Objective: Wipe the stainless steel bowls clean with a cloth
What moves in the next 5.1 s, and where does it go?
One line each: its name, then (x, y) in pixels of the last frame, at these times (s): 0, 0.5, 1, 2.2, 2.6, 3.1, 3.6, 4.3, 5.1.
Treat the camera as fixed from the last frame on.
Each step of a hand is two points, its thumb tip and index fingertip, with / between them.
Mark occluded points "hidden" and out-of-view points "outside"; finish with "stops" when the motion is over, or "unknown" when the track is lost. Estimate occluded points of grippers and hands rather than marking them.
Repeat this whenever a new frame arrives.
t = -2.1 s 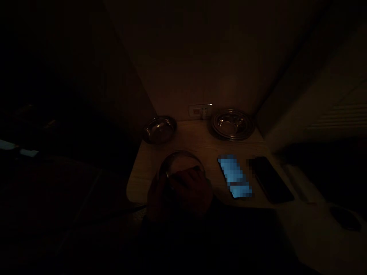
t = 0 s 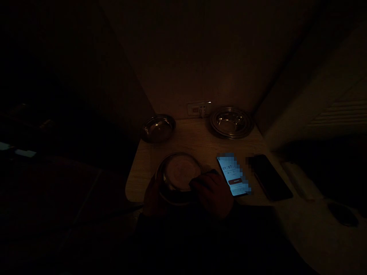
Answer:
dark cloth: (198, 182) (199, 182) (192, 177) (187, 173) (185, 173) (188, 178) (186, 171) (182, 166) (185, 167)
right hand: (195, 189)/(189, 183) (196, 188)/(190, 183) (188, 182)/(183, 178) (187, 178)/(183, 172) (184, 177)/(180, 171) (183, 182)/(176, 176) (185, 172)/(179, 166) (177, 172)/(171, 166) (182, 164)/(175, 159)

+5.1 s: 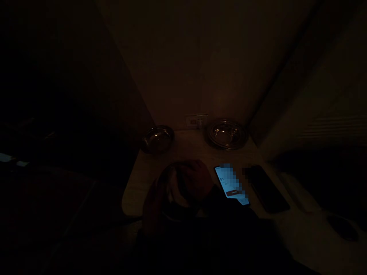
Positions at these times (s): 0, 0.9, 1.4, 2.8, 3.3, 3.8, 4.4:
dark cloth: (183, 178) (196, 182) (183, 190) (191, 192) (178, 187) (180, 187) (190, 190)
left hand: (163, 186)/(164, 179) (163, 183)/(159, 174) (165, 181)/(163, 173) (167, 195)/(164, 183) (166, 187)/(165, 180) (160, 182)/(164, 179) (158, 182)/(162, 180)
right hand: (181, 176)/(174, 170) (196, 174)/(191, 171) (176, 195)/(170, 191) (193, 196)/(186, 189) (172, 200)/(167, 197) (174, 201)/(169, 198) (187, 200)/(180, 196)

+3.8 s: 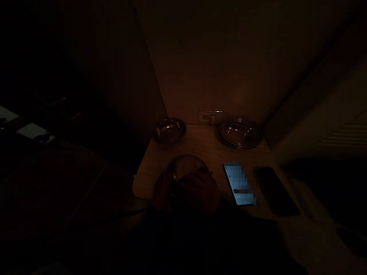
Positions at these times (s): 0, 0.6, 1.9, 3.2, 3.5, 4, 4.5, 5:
stainless steel bowl: (186, 180) (187, 180) (184, 185) (184, 187) (184, 185) (185, 184) (183, 182) (182, 182)
dark cloth: (191, 176) (200, 181) (187, 177) (189, 177) (188, 179) (195, 183) stops
left hand: (171, 170)/(174, 168) (169, 170)/(172, 169) (167, 173)/(170, 172) (169, 174)/(172, 170) (169, 173)/(172, 170) (172, 184)/(172, 172) (170, 180)/(172, 177) (173, 189)/(169, 176)
right hand: (185, 188)/(179, 185) (197, 189)/(190, 185) (183, 183)/(178, 181) (186, 179)/(182, 177) (185, 183)/(181, 180) (195, 188)/(189, 185) (201, 180)/(197, 173) (196, 190)/(189, 184)

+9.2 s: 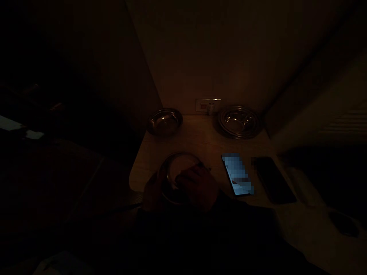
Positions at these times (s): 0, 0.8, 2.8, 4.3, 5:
dark cloth: (187, 176) (193, 178) (196, 179) (192, 172) (191, 171)
right hand: (182, 183)/(178, 180) (187, 186)/(182, 184) (198, 184)/(193, 175) (194, 184)/(186, 179) (193, 184)/(186, 180)

